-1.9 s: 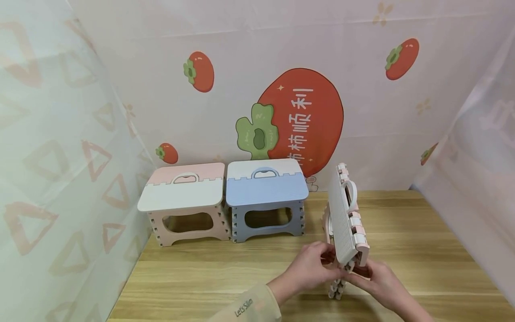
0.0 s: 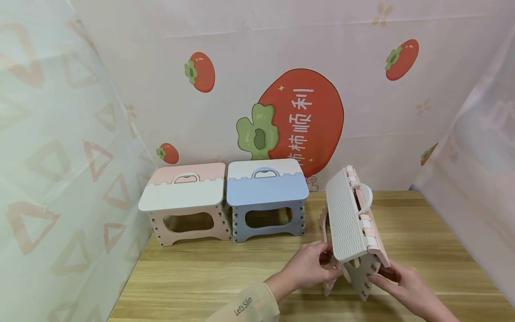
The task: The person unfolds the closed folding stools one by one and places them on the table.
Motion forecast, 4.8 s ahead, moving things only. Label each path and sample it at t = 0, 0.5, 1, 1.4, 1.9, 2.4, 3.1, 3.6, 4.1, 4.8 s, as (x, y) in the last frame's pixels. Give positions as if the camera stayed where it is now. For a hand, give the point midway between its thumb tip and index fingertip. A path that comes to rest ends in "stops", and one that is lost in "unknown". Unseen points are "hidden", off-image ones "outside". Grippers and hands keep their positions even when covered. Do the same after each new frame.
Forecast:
pink and white folding stool: (352, 230) (355, 231) (357, 231) (359, 232) (360, 232) (361, 232) stops
right hand: (367, 270) (375, 268) (379, 267) (382, 267) (385, 269) (388, 269) (390, 270) stops

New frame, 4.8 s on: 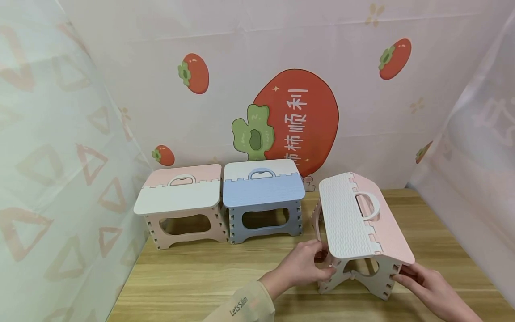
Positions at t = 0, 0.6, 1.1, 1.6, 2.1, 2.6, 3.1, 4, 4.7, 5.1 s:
left hand: (331, 265) (331, 265) (332, 265) (329, 260) (318, 232) (331, 225) (347, 232) (350, 234) (350, 235) unknown
right hand: (390, 269) (391, 269) (392, 270) (396, 266) (410, 245) (406, 230) (389, 230) (379, 229) stops

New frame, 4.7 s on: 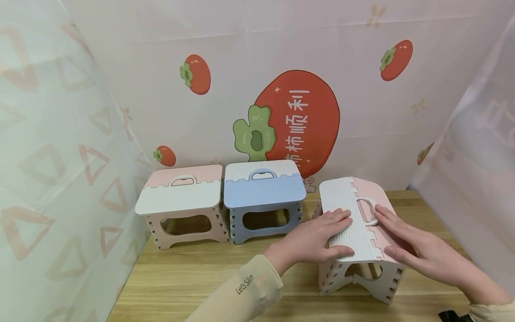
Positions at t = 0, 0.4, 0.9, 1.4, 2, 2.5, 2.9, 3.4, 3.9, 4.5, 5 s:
right hand: (379, 233) (379, 234) (378, 235) (378, 235) (376, 236) (376, 236) (375, 235) (373, 240) (349, 261) (348, 264) (365, 260)

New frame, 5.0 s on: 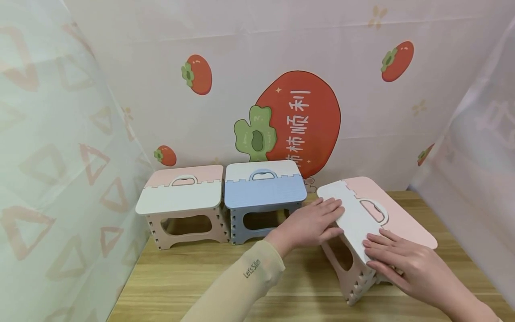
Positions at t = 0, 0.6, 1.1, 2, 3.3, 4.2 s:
pink and white folding stool: (371, 234) (372, 228) (369, 223) (362, 210) (351, 199) (344, 193)
right hand: (366, 261) (378, 251) (386, 246) (390, 224) (380, 208) (376, 200)

